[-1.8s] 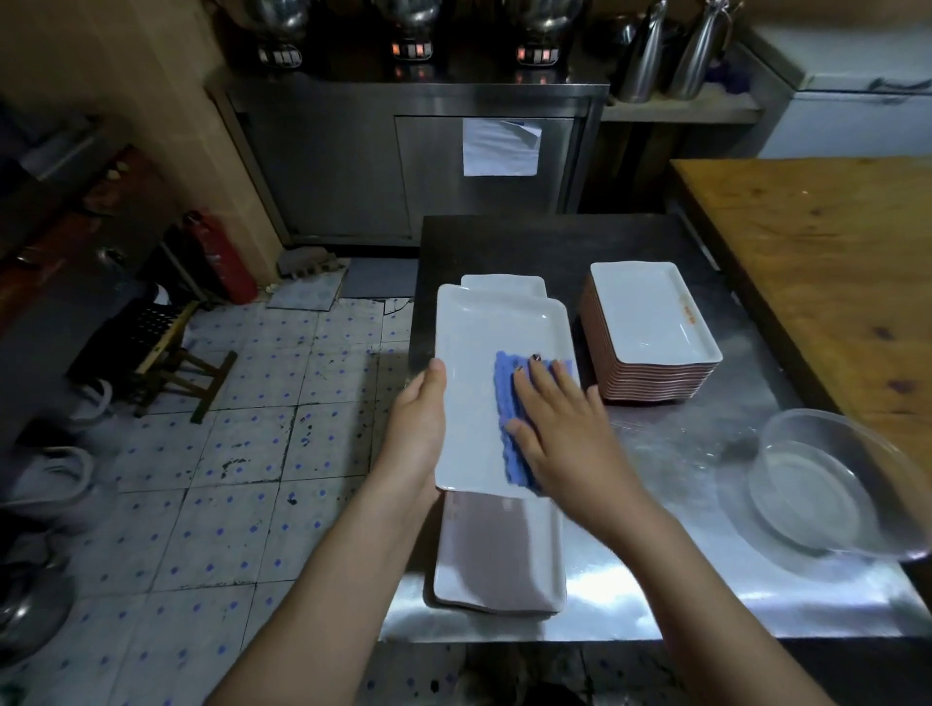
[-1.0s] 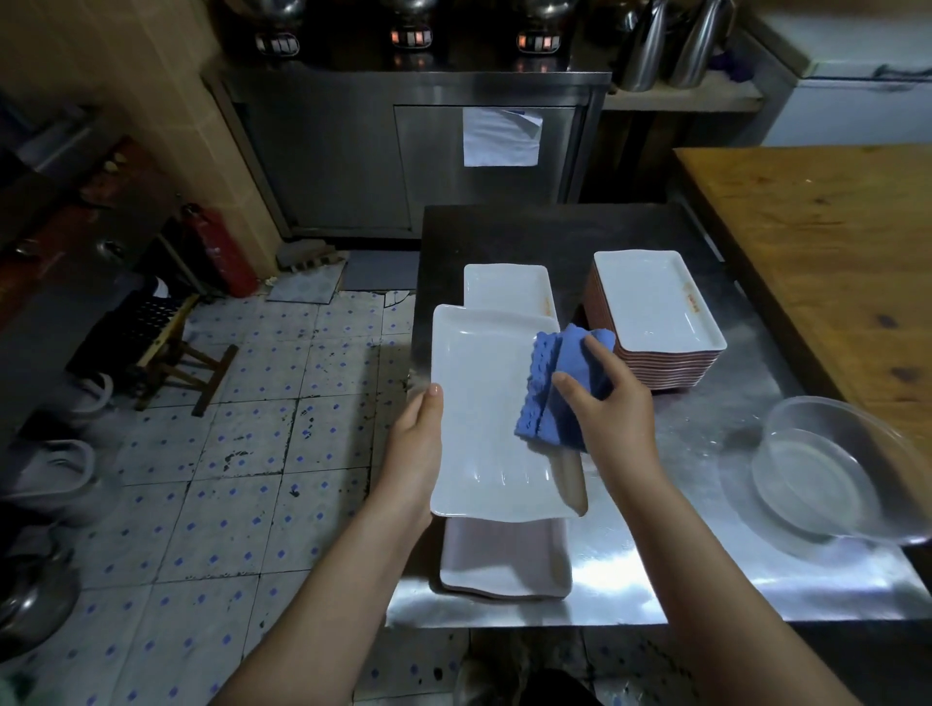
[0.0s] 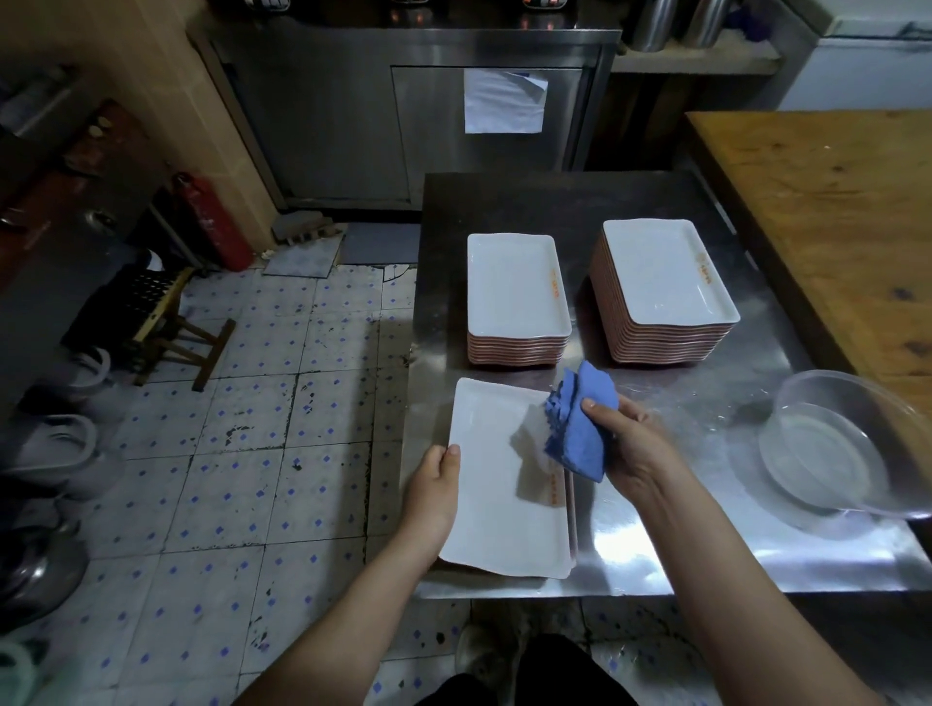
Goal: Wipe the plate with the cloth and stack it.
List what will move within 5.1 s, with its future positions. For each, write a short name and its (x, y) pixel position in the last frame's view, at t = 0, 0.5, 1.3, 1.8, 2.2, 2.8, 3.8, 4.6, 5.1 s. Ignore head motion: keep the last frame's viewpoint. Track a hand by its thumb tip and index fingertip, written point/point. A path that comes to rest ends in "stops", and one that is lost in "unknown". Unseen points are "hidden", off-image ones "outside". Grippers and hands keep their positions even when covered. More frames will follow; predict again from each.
blue cloth: (581, 419) (575, 423) (571, 327) (606, 307) (578, 270) (452, 369) (595, 282) (572, 377) (567, 387)
white rectangular plate: (510, 476) (514, 478) (501, 510) stops
white rectangular plate: (517, 285) (517, 285) (517, 285) (511, 264) (515, 295) (499, 356) (591, 345) (582, 340) (554, 357)
left hand: (452, 443)/(459, 470) (461, 448)/(446, 463) (473, 285)/(466, 289) (461, 261)/(456, 258) (457, 280)/(478, 292) (405, 315)/(470, 335) (505, 308)/(543, 328) (488, 300)/(528, 328) (468, 318)/(503, 339)
right hand: (577, 405)/(574, 391) (570, 410)/(567, 396) (567, 315)/(566, 303) (603, 294)/(611, 281) (570, 245)/(581, 212) (422, 382)/(424, 314) (588, 285)/(596, 233) (572, 382)/(554, 321) (558, 407)/(534, 340)

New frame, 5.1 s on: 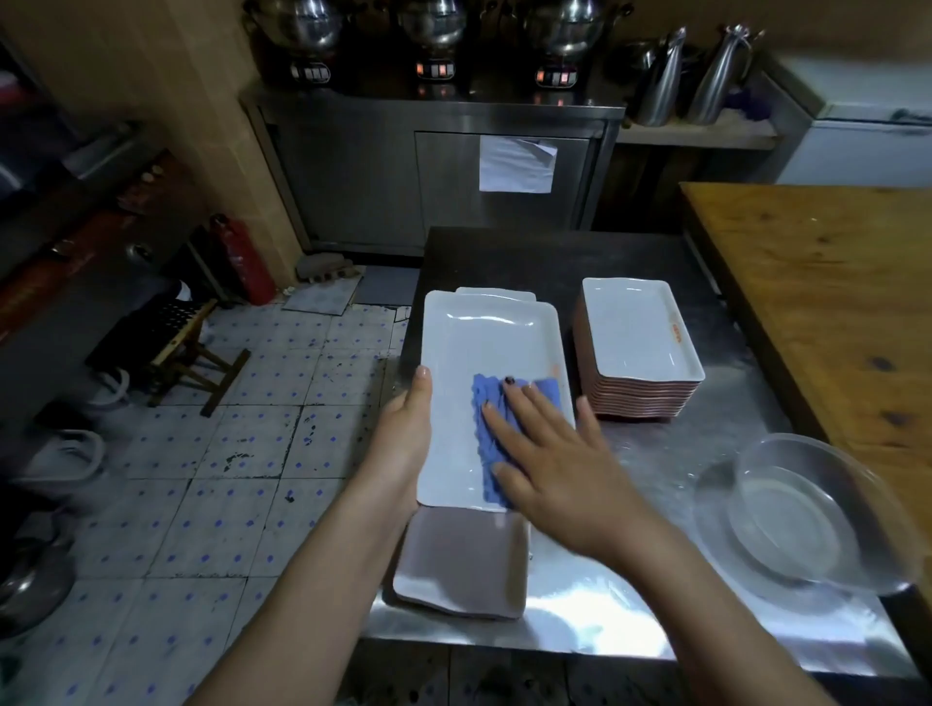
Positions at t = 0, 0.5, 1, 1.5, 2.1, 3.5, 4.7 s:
blue cloth: (507, 429) (512, 415) (519, 412) (523, 425) (538, 413) (518, 453) (537, 385)
white rectangular plate: (494, 400) (494, 392) (497, 402) (489, 402) (481, 436) (474, 519) (463, 553)
white rectangular plate: (497, 293) (497, 293) (497, 293) (497, 293) (497, 293) (497, 293) (483, 310)
left hand: (422, 360)/(457, 381) (421, 357)/(457, 382) (430, 365)/(466, 384) (421, 369)/(455, 385) (412, 398)/(441, 415) (428, 484)/(418, 480) (452, 324)/(442, 320)
right hand: (494, 448)/(482, 384) (504, 422)/(495, 364) (511, 397)/(497, 365) (508, 420)/(555, 348) (531, 394)/(549, 358) (519, 438)/(517, 424) (539, 369)/(540, 360)

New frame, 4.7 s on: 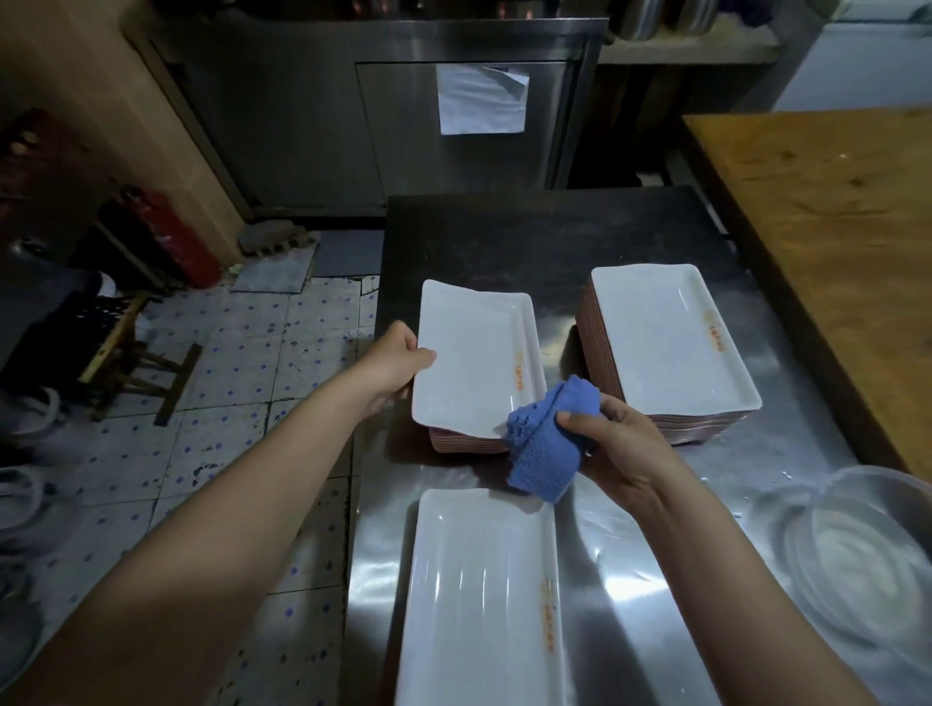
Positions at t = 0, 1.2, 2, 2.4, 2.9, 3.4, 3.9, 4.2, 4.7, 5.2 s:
blue cloth: (552, 438) (530, 539) (571, 408) (549, 428) (532, 440) (564, 456) (546, 449) (536, 481) (534, 484) (553, 484)
white rectangular plate: (475, 360) hidden hidden outside outside outside (572, 667) (543, 647) (527, 638) (517, 614)
left hand: (431, 351)/(417, 350) (518, 547)/(535, 439) (505, 564)/(517, 432) (501, 551)/(507, 439) (480, 490)/(483, 421) (466, 467)/(468, 416) (463, 472)/(469, 436) (449, 486)/(458, 443) (439, 490)/(445, 454) (436, 496)/(445, 457)
right hand: (553, 418)/(552, 401) (512, 534)/(486, 439) (578, 401)/(579, 326) (553, 428)/(558, 349) (518, 452)/(523, 372) (577, 463)/(586, 381) (548, 447)/(551, 375) (536, 495)/(536, 415) (538, 469)/(528, 417) (547, 484)/(597, 408)

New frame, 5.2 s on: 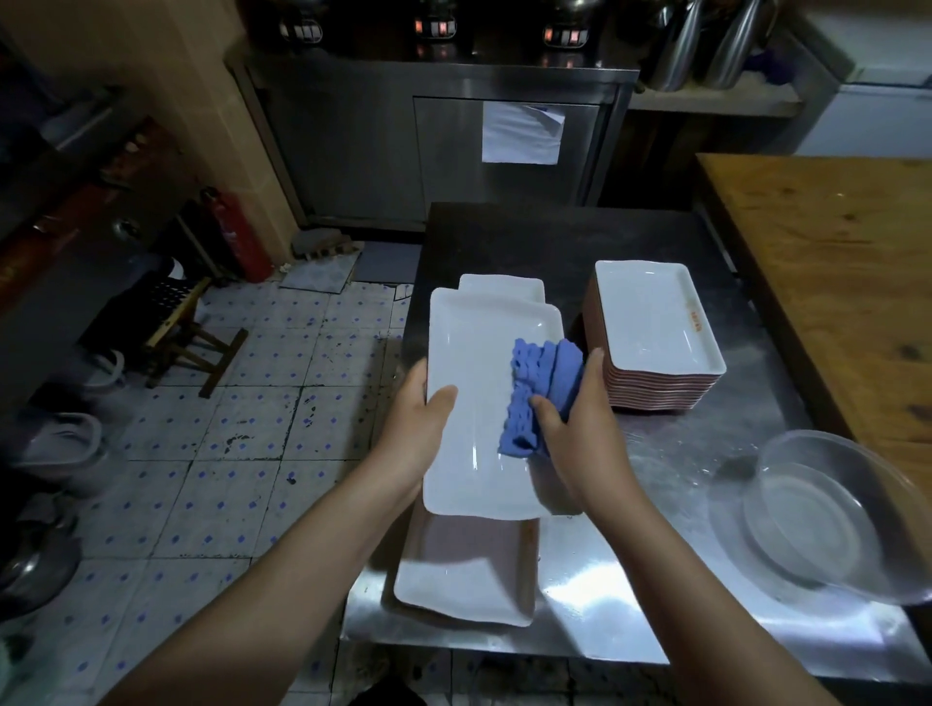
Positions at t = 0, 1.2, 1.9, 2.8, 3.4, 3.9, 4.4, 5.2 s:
blue cloth: (540, 395) (565, 446) (540, 442) (549, 379) (560, 389) (602, 371) (830, 453) outside
white rectangular plate: (498, 403) (473, 517) (474, 512) (474, 545) stops
white rectangular plate: (502, 287) (502, 287) (502, 287) (502, 287) (496, 250) (488, 257) (910, 350) outside
left hand: (451, 381)/(461, 354) (435, 471)/(438, 475) (441, 461)/(427, 438) (454, 325)/(453, 326) (445, 316)/(442, 316) (452, 313)/(459, 313) (648, 324)/(661, 322) (919, 355)/(923, 329)
right hand: (535, 391)/(580, 341) (556, 427)/(571, 415) (530, 422)/(548, 412) (549, 359)/(550, 358) (560, 368)/(561, 367) (611, 343)/(609, 341) (841, 418)/(843, 419) outside

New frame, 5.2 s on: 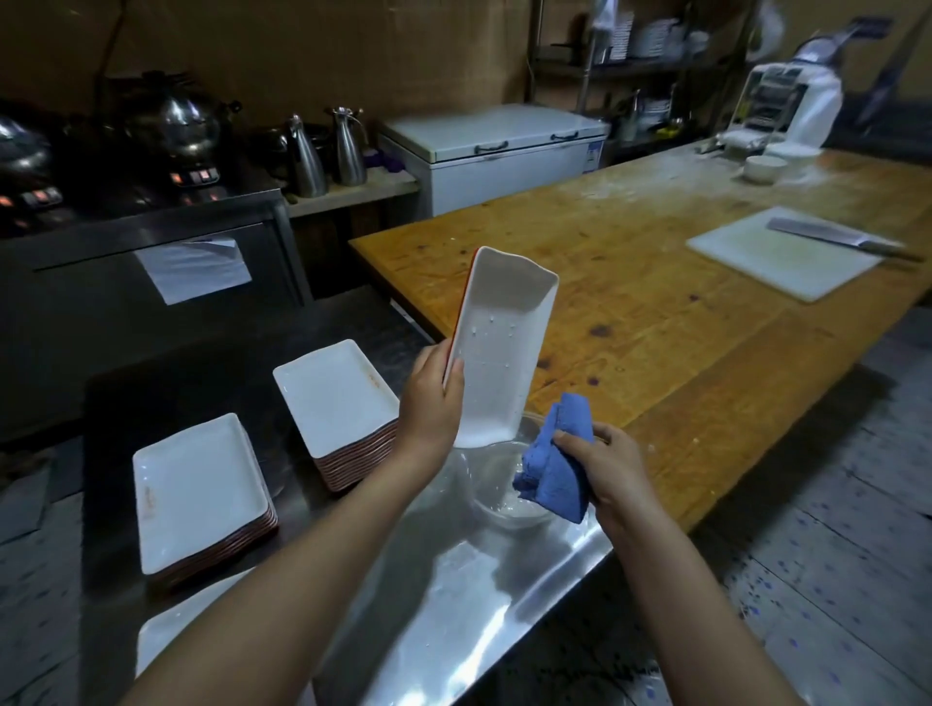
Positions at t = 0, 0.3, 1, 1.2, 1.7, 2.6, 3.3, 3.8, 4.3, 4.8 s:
blue cloth: (556, 457) (552, 457) (260, 494) (190, 542) (88, 633) (185, 503) (196, 555) (188, 552) (207, 502) (164, 584)
white rectangular plate: (498, 346) (482, 358) (300, 472) (189, 517) (140, 551) (157, 542) (131, 574) (152, 568) (180, 563) (137, 558)
left hand: (455, 355)/(456, 335) (439, 363)/(442, 348) (236, 479)/(269, 477) (115, 525)/(163, 516) (35, 558)/(101, 537) (64, 541)/(115, 518) (57, 569)/(102, 564) (83, 568)/(128, 558) (108, 554)/(145, 536) (52, 562)/(94, 554)
right hand: (550, 433)/(565, 424) (545, 430)/(560, 424) (250, 470)/(237, 456) (168, 527)/(168, 462) (66, 599)/(16, 537) (181, 493)/(181, 433) (196, 547)/(202, 487) (181, 528)/(188, 463) (203, 486)/(217, 430) (173, 578)/(156, 516)

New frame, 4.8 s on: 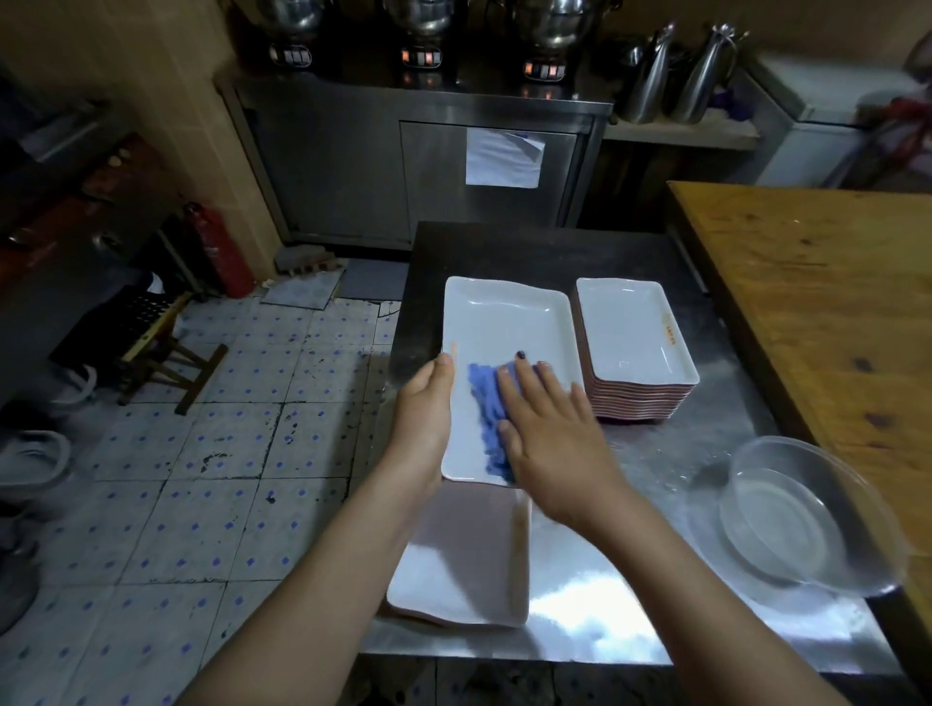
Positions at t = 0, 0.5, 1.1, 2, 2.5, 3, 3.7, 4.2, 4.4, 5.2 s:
blue cloth: (495, 410) (487, 426) (501, 441) (521, 440) (540, 410) (558, 425) (531, 473) (534, 475) (530, 450) (516, 378)
white rectangular plate: (513, 383) (528, 402) (496, 413) (503, 400) (506, 406) (483, 476) (473, 523) stops
left hand: (446, 349)/(474, 360) (466, 372)/(495, 377) (438, 378)/(466, 394) (441, 367)/(469, 379) (445, 376)/(476, 386) (428, 439)/(456, 450) (416, 498)/(418, 500) (419, 487)/(415, 487) (413, 451)/(412, 451) (451, 343)/(444, 349)
right hand: (506, 410)/(507, 356) (481, 434)/(481, 375) (509, 437)/(520, 380) (540, 423)/(525, 420) (545, 387)/(548, 398) (561, 394)/(564, 407) (528, 441)/(534, 454) (531, 442)/(539, 456) (528, 419)/(535, 433) (515, 353)/(523, 370)

